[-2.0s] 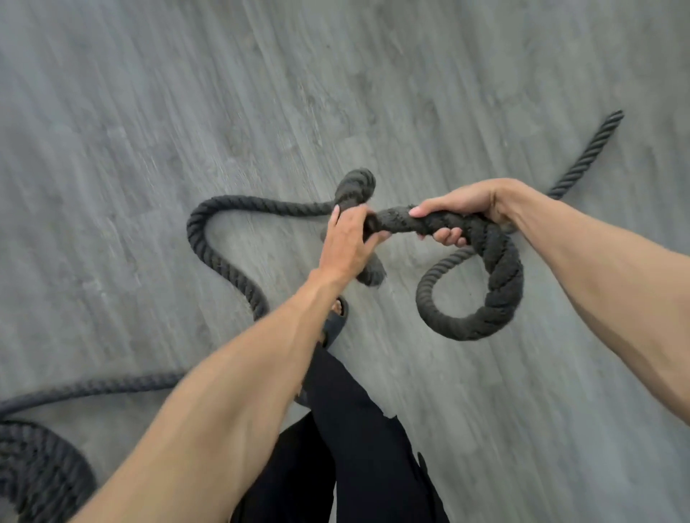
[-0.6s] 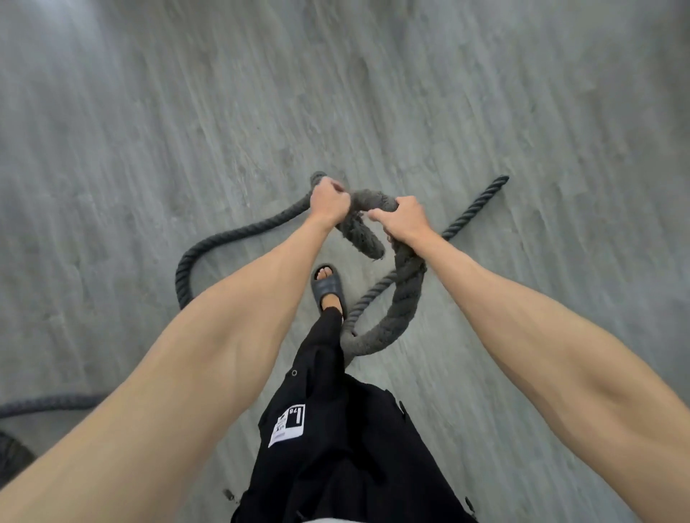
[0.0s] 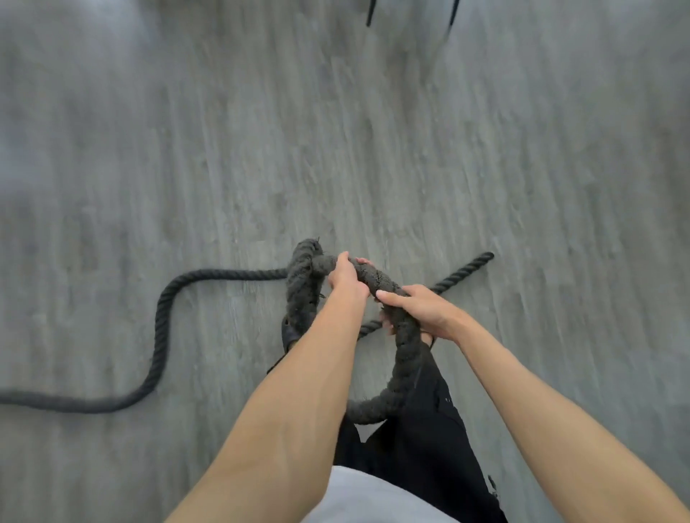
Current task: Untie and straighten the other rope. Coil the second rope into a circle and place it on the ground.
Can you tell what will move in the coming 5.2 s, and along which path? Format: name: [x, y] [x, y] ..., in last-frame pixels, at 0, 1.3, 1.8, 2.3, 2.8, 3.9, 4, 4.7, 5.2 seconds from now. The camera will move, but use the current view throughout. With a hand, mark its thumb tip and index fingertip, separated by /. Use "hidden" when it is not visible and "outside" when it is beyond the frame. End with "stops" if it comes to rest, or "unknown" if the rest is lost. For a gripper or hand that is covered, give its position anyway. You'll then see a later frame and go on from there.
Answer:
thick black battle rope: [372, 278] [567, 409] outside outside outside [651, 244] [626, 252] [564, 277] [520, 228]
left hand: [353, 257]/[353, 262] [508, 414]/[506, 432] [687, 344]/outside outside outside [664, 229]/[674, 226] [637, 236]/[639, 233] [526, 270]/[516, 264] [526, 242]/[520, 256]
right hand: [379, 298]/[382, 306] [631, 437]/[637, 428] outside outside outside outside/[689, 214] [655, 220]/[646, 218] [542, 209]/[533, 212] [533, 207]/[523, 195]

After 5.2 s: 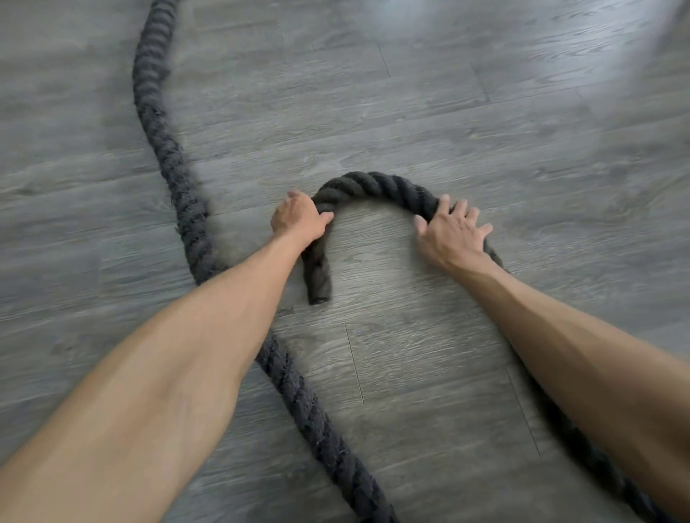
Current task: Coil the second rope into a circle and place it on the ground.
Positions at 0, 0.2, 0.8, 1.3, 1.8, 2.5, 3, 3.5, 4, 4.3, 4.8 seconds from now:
thick black battle rope: [361, 185] [344, 183] [335, 199] [348, 230] [357, 237] [369, 271] [385, 279] [364, 251] [360, 249] [381, 280] [391, 269]
left hand: [329, 213]/[296, 208] [324, 217]/[301, 227] [374, 270]/[357, 238] [368, 260]/[346, 252] [355, 264]/[345, 281] [343, 237]/[338, 249] [377, 297]/[363, 255] [338, 276]/[292, 243] [350, 286]/[297, 240] [372, 301]/[367, 247] [363, 286]/[322, 248]
right hand: [419, 219]/[447, 203] [356, 240]/[403, 205] [378, 265]/[401, 229] [371, 260]/[403, 231] [373, 283]/[427, 242] [386, 312]/[389, 247] [389, 309]/[410, 254] [395, 247]/[443, 231] [386, 295]/[415, 232] [388, 305]/[393, 248] [424, 297]/[477, 265]

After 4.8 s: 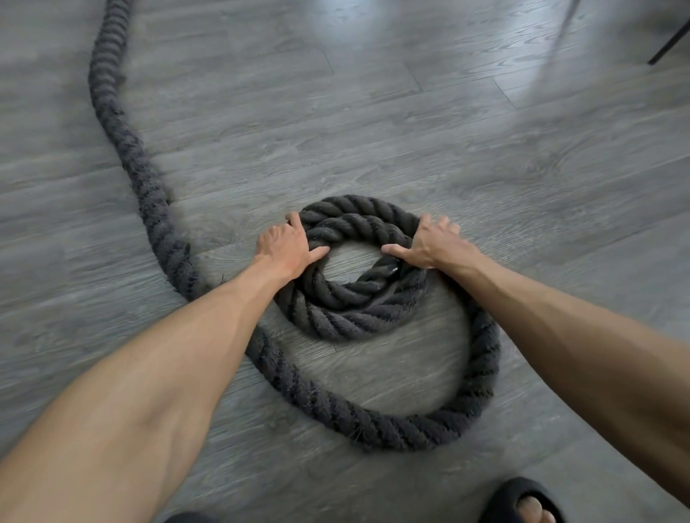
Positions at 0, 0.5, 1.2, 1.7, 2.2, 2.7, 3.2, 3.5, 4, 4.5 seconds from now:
thick black battle rope: [350, 229] [346, 225] [360, 292] [307, 285] [246, 278] [207, 309] [184, 272] [188, 233] [192, 192] [178, 171]
left hand: [326, 245]/[286, 216] [316, 258]/[269, 219] [341, 246]/[325, 212] [236, 249]/[193, 237] [192, 258]/[175, 200] [179, 255]/[160, 186] [135, 225]/[93, 189] [146, 193]/[95, 140] [162, 153]/[115, 120] [150, 122]/[89, 113]
right hand: [382, 248]/[426, 221] [382, 259]/[422, 217] [369, 251]/[400, 221] [322, 259]/[360, 217] [261, 245]/[272, 208] [223, 243]/[267, 205] [214, 221]/[220, 167] [202, 178]/[184, 132] [187, 142]/[188, 89] [187, 123]/[194, 78]

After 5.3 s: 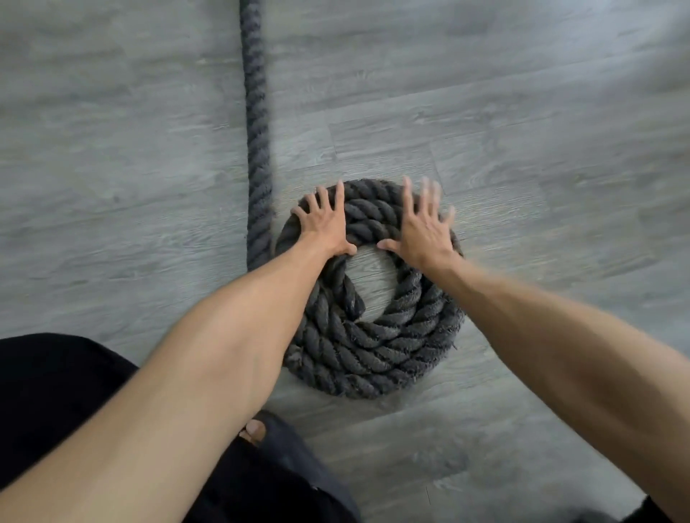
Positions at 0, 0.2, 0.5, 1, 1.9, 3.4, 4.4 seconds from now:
thick black battle rope: [361, 332] [357, 334] [324, 267] [335, 181] [355, 116] [291, 46] outside
left hand: [357, 252]/[335, 182] [348, 250]/[329, 185] [317, 222]/[273, 171] [302, 141]/[241, 142] [324, 89]/[260, 51] outside outside
right hand: [382, 251]/[419, 194] [388, 281]/[436, 242] [366, 231]/[386, 178] [343, 133]/[319, 83] [368, 73]/[349, 30] outside outside

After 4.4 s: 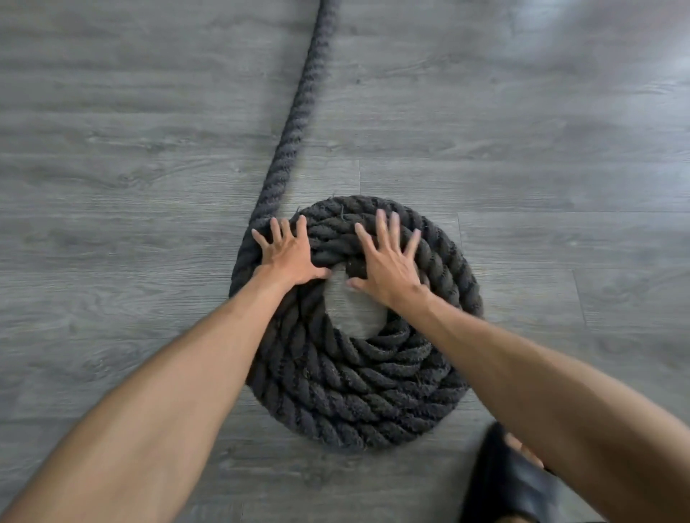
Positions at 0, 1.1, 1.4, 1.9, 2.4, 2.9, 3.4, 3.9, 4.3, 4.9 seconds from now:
thick black battle rope: [356, 350] [396, 246] [395, 243] [377, 229] [355, 168] [357, 125] [363, 117] [400, 71] [406, 46] [396, 33]
left hand: [335, 272]/[297, 215] [358, 207]/[301, 199] [383, 181]/[355, 123] [386, 152]/[375, 106] [347, 106]/[321, 61] [327, 74]/[281, 56] [349, 46]/[329, 5] [360, 19]/outside [371, 13]/[324, 12] outside
right hand: [354, 285]/[373, 226] [400, 196]/[388, 136] [398, 196]/[403, 132] [411, 189]/[441, 131] [387, 126]/[382, 72] [363, 76]/[341, 25] [387, 82]/[435, 54] [412, 28]/outside [416, 2]/outside [422, 13]/outside

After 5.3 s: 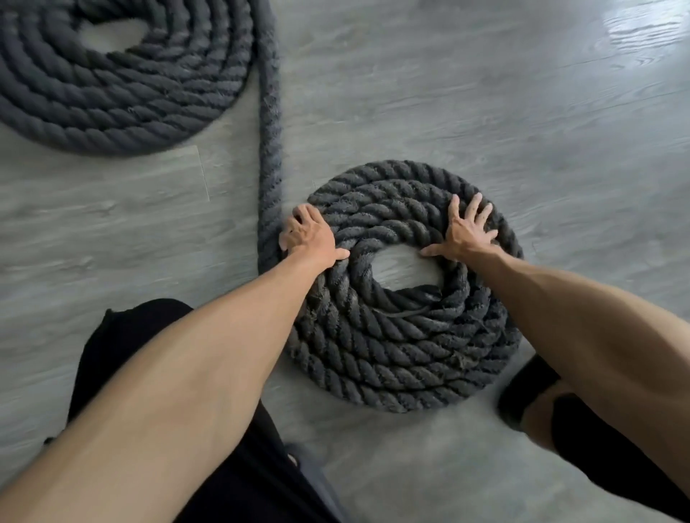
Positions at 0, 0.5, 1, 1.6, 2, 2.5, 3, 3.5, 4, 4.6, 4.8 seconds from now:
thick black battle rope: [397, 304] [400, 228] [401, 205] [416, 146] [403, 113] [390, 102] [372, 28] outside outside outside outside
left hand: [350, 255]/[304, 205] [344, 206]/[286, 194] [372, 149]/[319, 104] [358, 111]/[295, 88] [353, 70]/[296, 54] [361, 26]/outside outside outside outside outside outside
right hand: [419, 259]/[454, 200] [396, 171]/[395, 105] [414, 158]/[453, 125] [412, 86]/[421, 42] [397, 43]/outside [403, 61]/[447, 30] outside outside outside outside outside

